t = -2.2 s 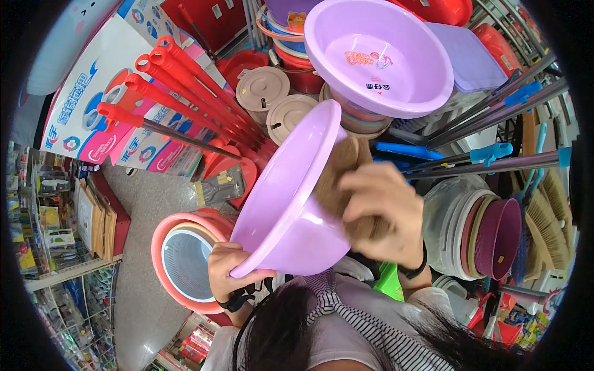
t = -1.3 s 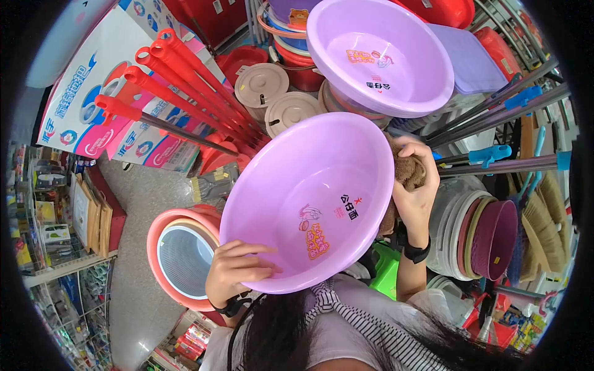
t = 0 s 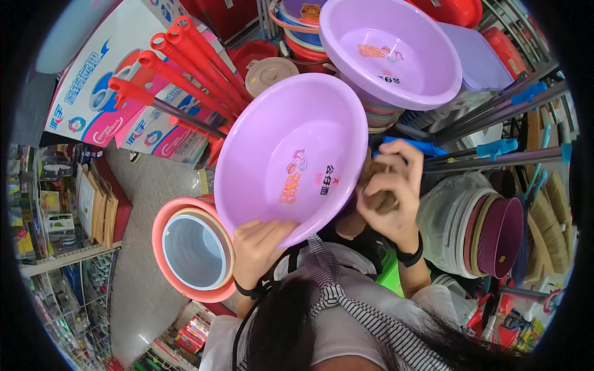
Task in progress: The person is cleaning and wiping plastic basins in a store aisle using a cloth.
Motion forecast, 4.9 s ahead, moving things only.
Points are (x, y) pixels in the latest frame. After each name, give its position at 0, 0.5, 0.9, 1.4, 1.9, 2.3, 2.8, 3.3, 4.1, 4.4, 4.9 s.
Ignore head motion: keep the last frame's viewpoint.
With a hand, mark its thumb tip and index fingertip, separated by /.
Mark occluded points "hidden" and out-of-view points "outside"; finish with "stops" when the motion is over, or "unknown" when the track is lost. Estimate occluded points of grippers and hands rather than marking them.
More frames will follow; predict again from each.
purple plastic basin: (291, 160) (297, 164) (281, 159) (286, 165) (290, 169) (288, 166) (285, 166) (288, 168) (288, 171) stops
brown cleaning cloth: (376, 190) (387, 171) (402, 165) (387, 161) (324, 167) (330, 166) (308, 149) (335, 138) (352, 144) (343, 142) (366, 180)
left hand: (298, 236)/(294, 221) (286, 244)/(278, 234) (198, 233)/(204, 208) (206, 206)/(223, 190) (224, 195)/(238, 186) (227, 186)/(244, 180) (226, 193)/(239, 186) (230, 198)/(241, 191) stops
right hand: (354, 197)/(358, 187) (368, 182)/(384, 172) (395, 164)/(419, 143) (377, 154)/(395, 141) (317, 181)/(321, 155) (320, 202)/(317, 188) (297, 194)/(291, 178) (326, 150)/(326, 130) (353, 145)/(359, 128) (335, 147)/(338, 127) (361, 179)/(370, 167)

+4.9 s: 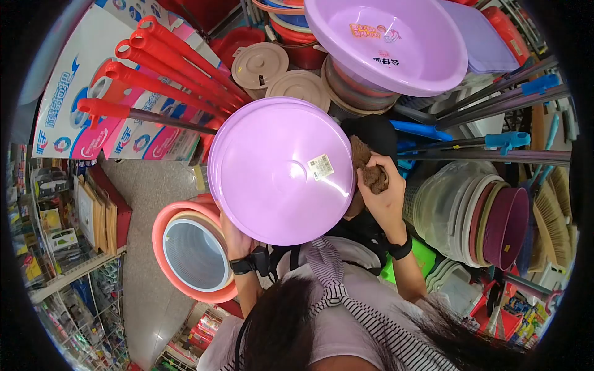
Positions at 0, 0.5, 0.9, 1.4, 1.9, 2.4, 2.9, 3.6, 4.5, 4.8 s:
purple plastic basin: (282, 171) (276, 163) (282, 155) (280, 151) (280, 158) stops
brown cleaning cloth: (366, 176) (359, 183) (338, 197) (311, 180) (318, 184) (340, 191) (342, 162) (316, 160) (361, 167) (320, 201)
left hand: (223, 201)/(238, 191) (215, 202)/(230, 189) (217, 205)/(230, 187) (222, 213)/(230, 192) (216, 206)/(227, 187) (211, 198)/(224, 182) (217, 218)/(229, 198) (210, 205)/(221, 189) (210, 201)/(221, 186) (212, 201)/(225, 187)
right hand: (360, 175)/(370, 163) (348, 189)/(362, 180) (319, 234)/(322, 230) (306, 230)/(299, 223) (319, 234)/(311, 226) (336, 224)/(337, 219) (333, 168)/(347, 154) (309, 197)/(300, 188) (354, 175)/(361, 162) (305, 244)/(302, 241)

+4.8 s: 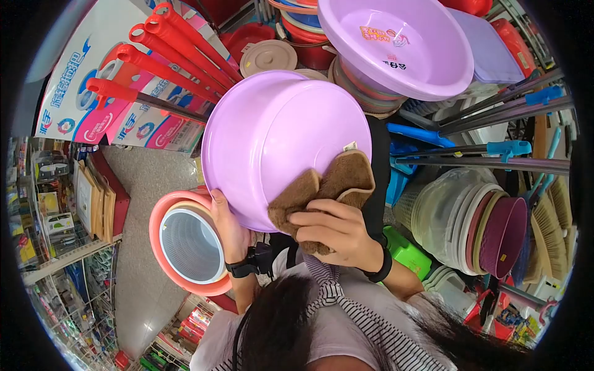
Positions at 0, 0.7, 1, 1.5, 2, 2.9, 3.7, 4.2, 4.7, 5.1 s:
brown cleaning cloth: (323, 195) (355, 183) (342, 195) (363, 173) (361, 153) (309, 149) (364, 156) (333, 192) (345, 183) (356, 143)
right hand: (305, 237)/(303, 233) (344, 199)/(351, 189) (330, 230)/(331, 223) (355, 171)/(364, 162) (351, 147)/(363, 135) (293, 191)/(290, 179) (357, 154)/(367, 140) (314, 242)/(314, 236) (335, 208)/(339, 199) (345, 152)/(357, 137)

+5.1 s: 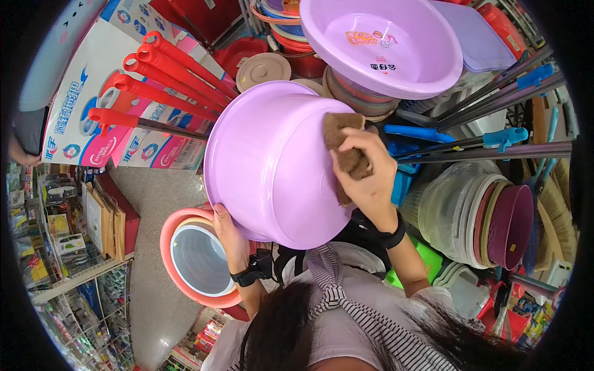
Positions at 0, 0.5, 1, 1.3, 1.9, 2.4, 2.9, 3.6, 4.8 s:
brown cleaning cloth: (347, 150) (367, 186) (359, 148) (334, 143) (310, 180) (314, 190) (360, 145) (364, 186) (336, 200)
right hand: (338, 160)/(347, 145) (358, 200)/(365, 187) (349, 138)/(359, 124) (331, 159)/(331, 136) (301, 239)/(299, 232) (303, 241)/(297, 233) (358, 143)/(362, 125) (360, 198)/(364, 184) (336, 234)/(331, 225)

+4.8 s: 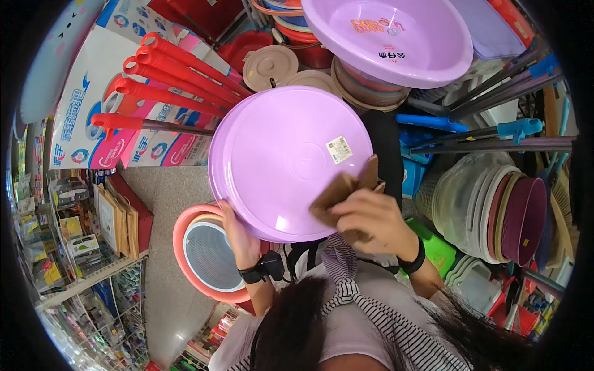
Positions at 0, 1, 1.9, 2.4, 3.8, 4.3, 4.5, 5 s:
brown cleaning cloth: (347, 195) (328, 185) (335, 199) (346, 203) (379, 179) (384, 148) (362, 165) (395, 176)
left hand: (222, 201)/(236, 188) (220, 206)/(240, 192) (216, 195)/(233, 183) (215, 191)/(230, 180) (219, 200)/(233, 188) (225, 217)/(236, 203) (225, 223)/(237, 203) (234, 271)/(228, 246)
right hand: (348, 230)/(342, 221) (315, 229)/(316, 218) (317, 262)/(303, 257) (337, 252)/(326, 246) (371, 192)/(376, 185) (375, 140)/(392, 132) (343, 218)/(351, 207) (384, 185)/(403, 175)

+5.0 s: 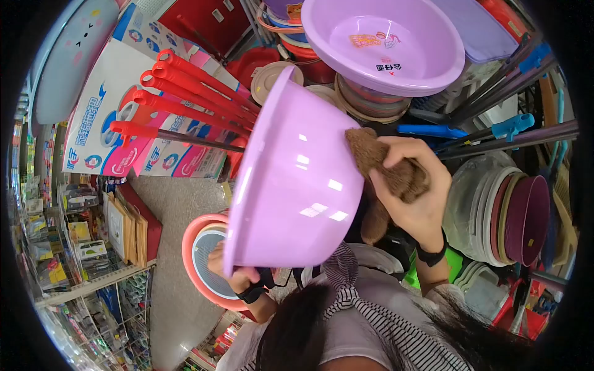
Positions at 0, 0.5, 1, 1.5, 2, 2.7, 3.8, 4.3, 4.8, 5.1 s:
purple plastic basin: (292, 176) (313, 179) (272, 172) (299, 188) (289, 182) (282, 176) (292, 174) stops
brown cleaning cloth: (385, 176) (411, 147) (399, 160) (391, 176) (374, 182) (343, 180) (342, 177) (375, 178) (367, 172) (360, 181)
left hand: (241, 279)/(236, 255) (260, 253)/(246, 234) (260, 237)/(250, 225) (253, 229)/(250, 222) (245, 222)/(251, 212) (215, 220)/(228, 204) (224, 222)/(236, 203) (219, 220)/(233, 203) (221, 214)/(235, 200) (221, 215)/(236, 201)
right hand: (376, 186)/(392, 175) (396, 146)/(411, 140) (392, 153)/(405, 143) (380, 168)/(390, 158) (367, 186)/(378, 177) (341, 201)/(340, 187) (333, 215)/(332, 206) (364, 187)/(369, 175) (362, 184)/(367, 171) (354, 204)/(357, 192)

